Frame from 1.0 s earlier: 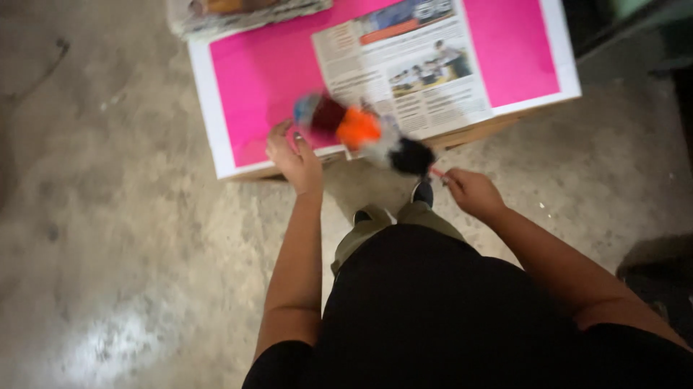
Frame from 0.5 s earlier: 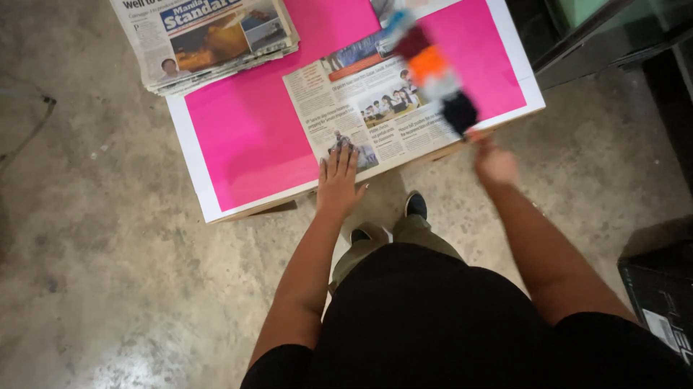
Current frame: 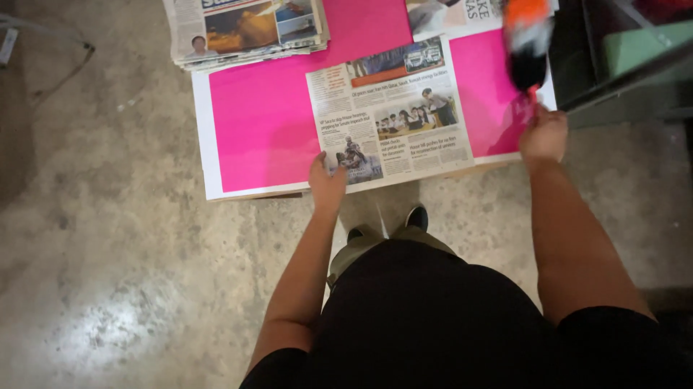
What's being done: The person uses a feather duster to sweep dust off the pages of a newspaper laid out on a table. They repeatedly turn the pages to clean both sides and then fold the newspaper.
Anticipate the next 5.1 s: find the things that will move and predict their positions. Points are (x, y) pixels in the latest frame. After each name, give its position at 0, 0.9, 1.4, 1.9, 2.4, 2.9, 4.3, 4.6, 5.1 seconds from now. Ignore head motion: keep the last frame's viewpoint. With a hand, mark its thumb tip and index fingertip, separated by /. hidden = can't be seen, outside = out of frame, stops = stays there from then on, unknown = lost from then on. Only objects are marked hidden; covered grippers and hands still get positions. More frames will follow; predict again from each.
newspaper with peso headline: (390, 113) (446, 95) outside (377, 25) (396, 30) (431, 45) (474, 41) (479, 41) (482, 44)
left hand: (338, 169)/(324, 153) (290, 85)/(335, 97) outside (342, 70)/(340, 63) (352, 61)/(337, 44) (408, 104)/(395, 68) (449, 95)/(431, 70) (498, 70)/(478, 45) (495, 67)/(472, 46)
right hand: (536, 121)/(535, 111) (500, 57)/(471, 41) (462, 122)/(451, 115) (415, 184)/(408, 163) (503, 140)/(525, 122) (481, 83)/(486, 62) (476, 47)/(484, 49) (472, 49)/(479, 50) (486, 42)/(481, 48)

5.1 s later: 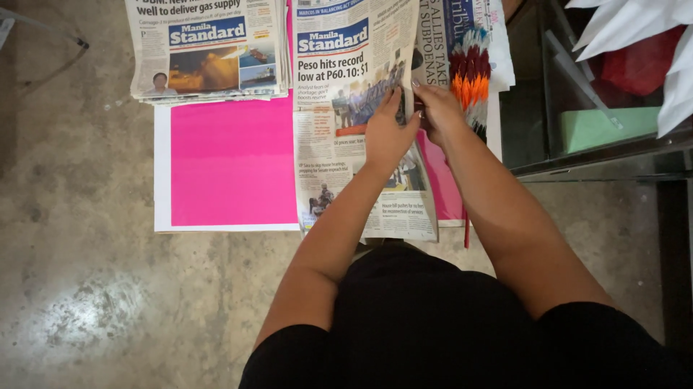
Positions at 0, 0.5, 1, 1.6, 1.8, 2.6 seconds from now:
newspaper with peso headline: (357, 110) (350, 107) (351, 99) (308, 88) (316, 80) (319, 67)
left hand: (416, 113)/(397, 87) (400, 109)/(390, 86) (299, 63)/(298, 62) (157, 99)/(154, 102) (178, 83)/(174, 88) (201, 72)/(187, 56)
right hand: (415, 83)/(414, 87) (402, 86)/(404, 83) (423, 81)/(427, 76) (451, 76)/(459, 74) (453, 66)/(468, 50) (369, 120)/(376, 96)

